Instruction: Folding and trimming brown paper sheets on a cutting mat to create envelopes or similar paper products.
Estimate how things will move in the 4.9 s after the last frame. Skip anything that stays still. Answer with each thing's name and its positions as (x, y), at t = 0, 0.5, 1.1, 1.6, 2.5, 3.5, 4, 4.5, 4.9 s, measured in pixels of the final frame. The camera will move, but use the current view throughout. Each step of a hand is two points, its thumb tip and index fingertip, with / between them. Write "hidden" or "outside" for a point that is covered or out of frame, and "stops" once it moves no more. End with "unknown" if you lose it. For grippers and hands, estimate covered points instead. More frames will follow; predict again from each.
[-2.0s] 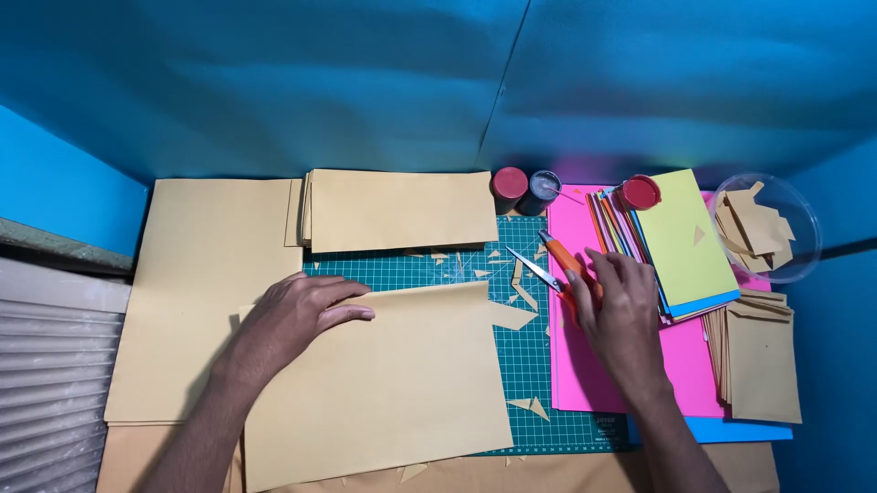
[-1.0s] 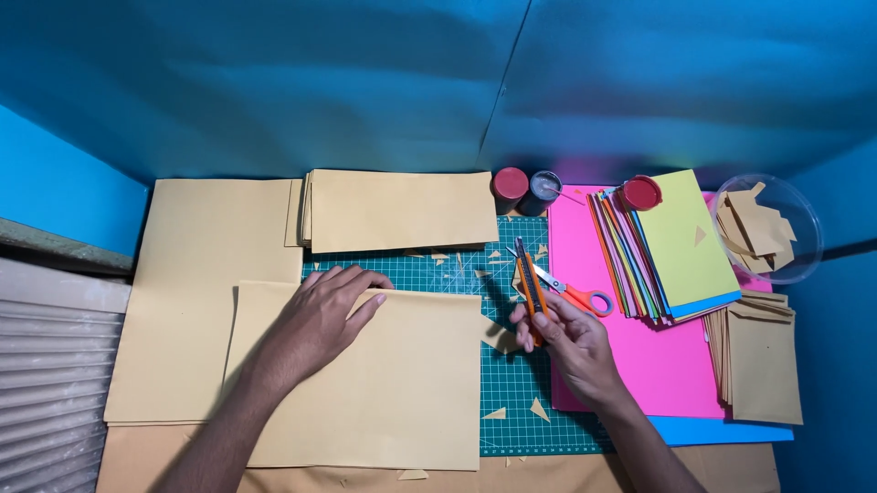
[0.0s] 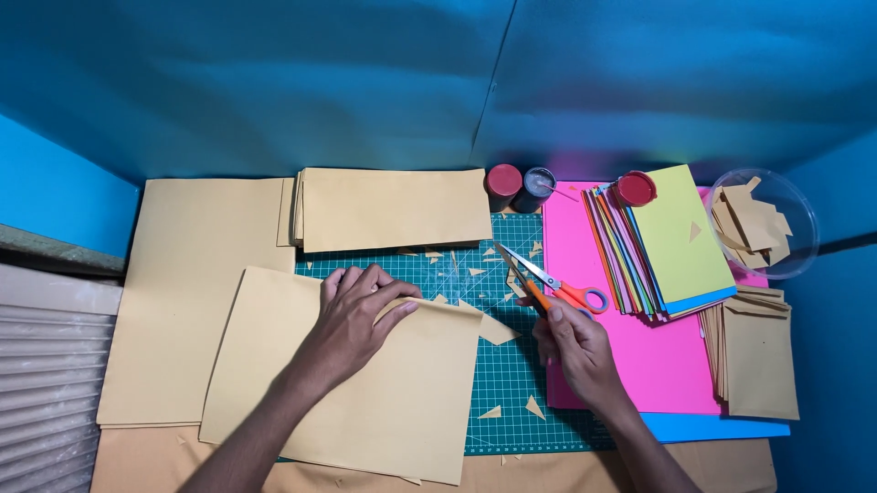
orange utility knife: (536, 294) (541, 338) (538, 347) (519, 344) (501, 348) (505, 339) (502, 335) (504, 346) (501, 344)
brown paper sheet: (344, 375) (344, 373) (344, 372) (335, 373) (315, 368) (316, 371) stops
left hand: (410, 309)/(417, 297) (403, 302)/(418, 299) (404, 301)/(418, 298) (399, 307)/(420, 305) (447, 378)/(462, 333) (443, 380)/(458, 337) (447, 378)/(461, 330) (451, 399)/(465, 347) (448, 400)/(463, 350)
right hand: (554, 311)/(521, 297) (553, 360)/(555, 328) (550, 371)/(553, 339) (528, 366)/(528, 332) (514, 367)/(502, 333) (529, 365)/(505, 327) (529, 350)/(500, 323) (532, 370)/(503, 333) (532, 368)/(499, 331)

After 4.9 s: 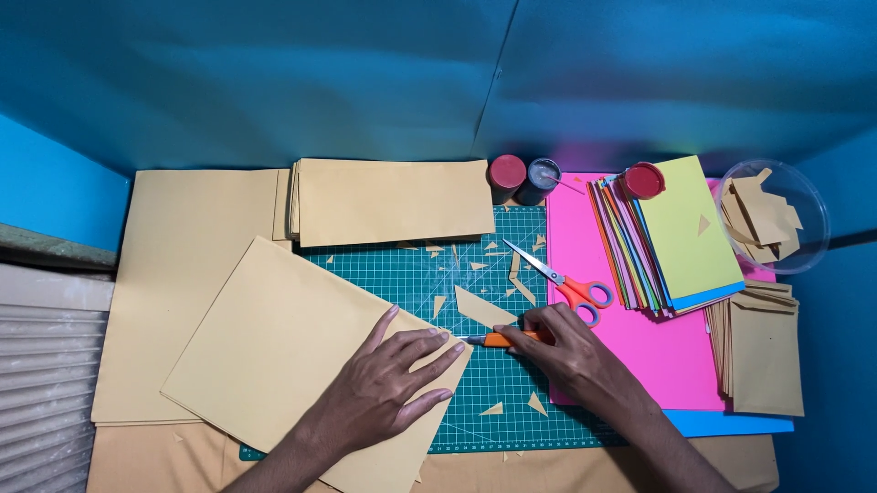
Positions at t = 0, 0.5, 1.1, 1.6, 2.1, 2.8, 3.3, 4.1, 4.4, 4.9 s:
orange utility knife: (502, 340) (499, 333) (489, 335) (491, 338) (474, 326) (481, 331) (488, 347) (486, 346) (480, 343) (470, 335)
brown paper sheet: (318, 368) (317, 368) (327, 369) (329, 369) (319, 372) (329, 376) (343, 384) stops
trapezoid brown paper scrap: (481, 308) (481, 308) (481, 308) (481, 308) (445, 295) (425, 311) stops
left hand: (447, 397)/(463, 347) (446, 398)/(465, 352) (454, 412)/(477, 368) (454, 409)/(455, 351) (453, 413)/(461, 359) (457, 430)/(470, 373) (464, 454)/(489, 409) (445, 416)/(453, 355) (444, 419)/(452, 356) (447, 424)/(457, 364)
right hand: (532, 364)/(500, 327) (531, 352)/(496, 320) (519, 353)/(486, 323) (521, 358)/(487, 325) (497, 347)/(468, 313) (510, 353)/(478, 319) (516, 373)/(480, 336) (520, 370)/(480, 333) (514, 363)/(477, 331) (494, 349)/(466, 322)

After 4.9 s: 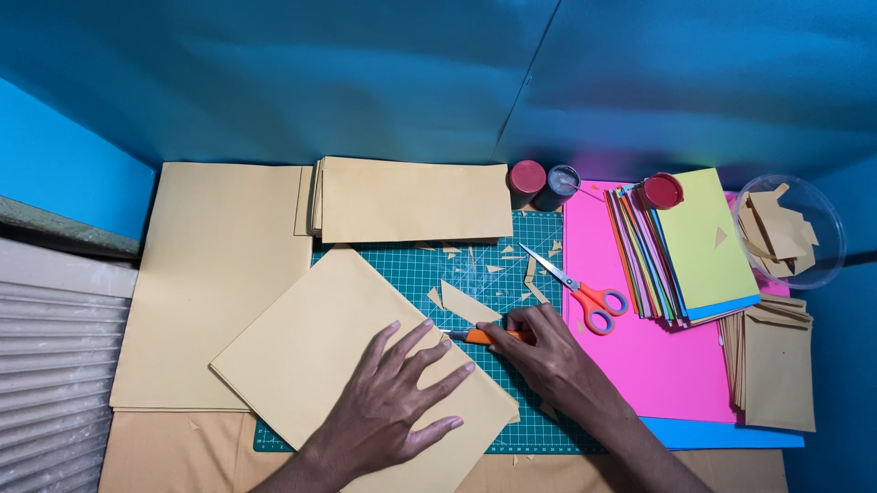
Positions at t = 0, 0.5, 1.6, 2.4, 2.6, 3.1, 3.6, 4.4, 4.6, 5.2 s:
orange utility knife: (485, 337) (497, 346) (491, 342) (472, 328) (480, 337) (480, 335) (472, 328) (464, 315) (460, 313) (447, 294)
brown paper sheet: (362, 382) (372, 381) (376, 388) (379, 393) (383, 397) stops
trapezoid brown paper scrap: (466, 305) (466, 305) (466, 305) (466, 305) (466, 305) (466, 305) (449, 295) (444, 281) (444, 280) (435, 266)
left hand: (461, 424)/(473, 365) (456, 419)/(463, 345) (448, 413)/(455, 338) (448, 418)/(458, 347) (441, 401)/(448, 339) (439, 399)/(446, 343) (424, 374)/(445, 342) (430, 380)/(436, 323) stops
right hand: (508, 352)/(482, 324) (526, 370)/(494, 333) (519, 361)/(488, 330) (495, 348)/(470, 316) (502, 356)/(479, 324) (506, 356)/(481, 324) (497, 344)/(471, 315) (481, 334)/(463, 302) (478, 331)/(463, 302) (463, 310)/(449, 283)

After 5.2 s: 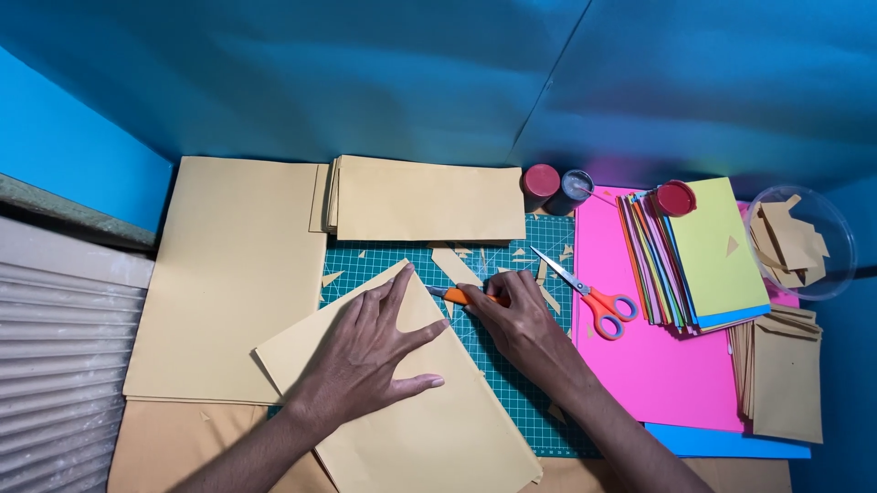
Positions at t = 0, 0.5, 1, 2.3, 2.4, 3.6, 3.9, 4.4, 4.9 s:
orange utility knife: (462, 296) (453, 285) (444, 273) (622, 279) (631, 268) (621, 279) stops
brown paper sheet: (397, 397) (399, 399) (398, 397) (404, 388) (403, 389) (418, 360) (415, 352) (433, 335) (455, 363)
brown paper sheet: hidden hidden hidden hidden hidden hidden (399, 356) (295, 328) (242, 287)
left hand: (443, 382)/(448, 319) (444, 381)/(447, 318) (443, 380)/(446, 320) (400, 349)/(342, 278) (399, 356)/(347, 279) (331, 280)/(313, 248) (336, 294)/(335, 285) (245, 266)/(229, 244) (181, 216)/(156, 180)
right hand: (476, 313)/(463, 286) (467, 302)/(455, 274) (459, 288)/(447, 261) (606, 308)/(628, 247) (616, 301)/(650, 240) (491, 299)/(501, 288) (494, 297)/(498, 286) (516, 290)/(523, 281) (519, 297)/(527, 286)

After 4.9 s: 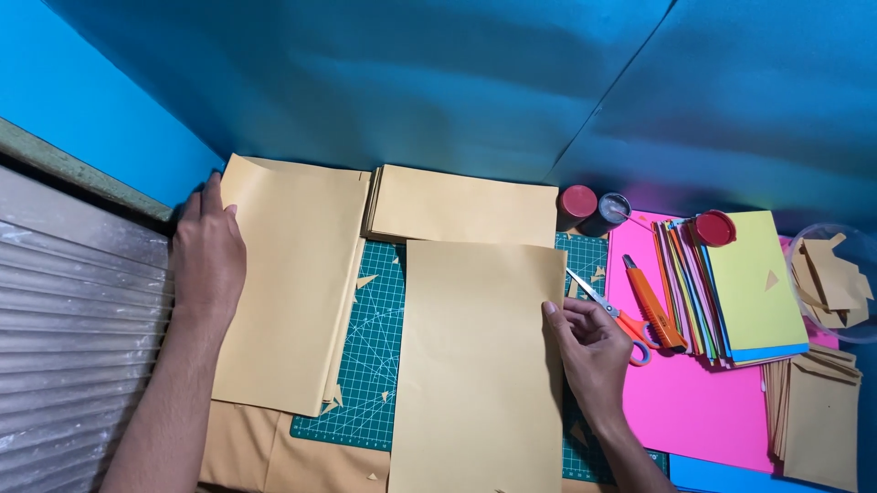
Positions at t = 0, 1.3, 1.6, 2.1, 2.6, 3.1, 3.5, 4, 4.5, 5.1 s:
brown paper sheet: (481, 373) (470, 365) (461, 382) (462, 371) (463, 373) (453, 376) (446, 375) stops
left hand: (232, 210)/(215, 175) (417, 301)/(410, 287) (402, 330)/(394, 306) (418, 295)/(402, 293) (419, 302)/(402, 282) (400, 325)/(391, 281) (392, 319)/(398, 302) stops
right hand: (549, 313)/(557, 302) (552, 326)/(562, 298) (536, 325)/(545, 313) (536, 310)/(543, 311) (537, 313)/(546, 307) (523, 323)/(537, 291) (509, 329)/(521, 288) (509, 327)/(519, 284) stops

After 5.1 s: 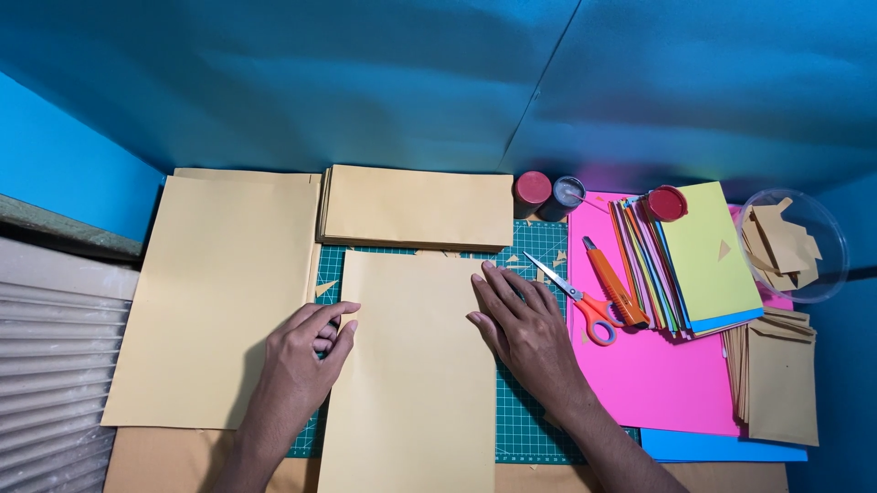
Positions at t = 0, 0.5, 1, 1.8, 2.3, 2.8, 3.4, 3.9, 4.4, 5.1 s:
brown paper sheet: (412, 377) (413, 376) (411, 378) (432, 379) (448, 376) (455, 374) stops
left hand: (352, 325)/(359, 307) (352, 325)/(359, 309) (368, 336)/(358, 306) (376, 360)/(403, 320) (437, 356)/(448, 291) (467, 354)/(478, 285) (470, 357)/(484, 293) stops
right hand: (474, 320)/(475, 277) (475, 318)/(474, 276) (469, 324)/(470, 281) (463, 333)/(466, 283) (473, 325)/(477, 278) (487, 312)/(487, 277) (489, 308)/(485, 279) (491, 306)/(483, 280) (491, 306)/(483, 279) (482, 310)/(483, 272)

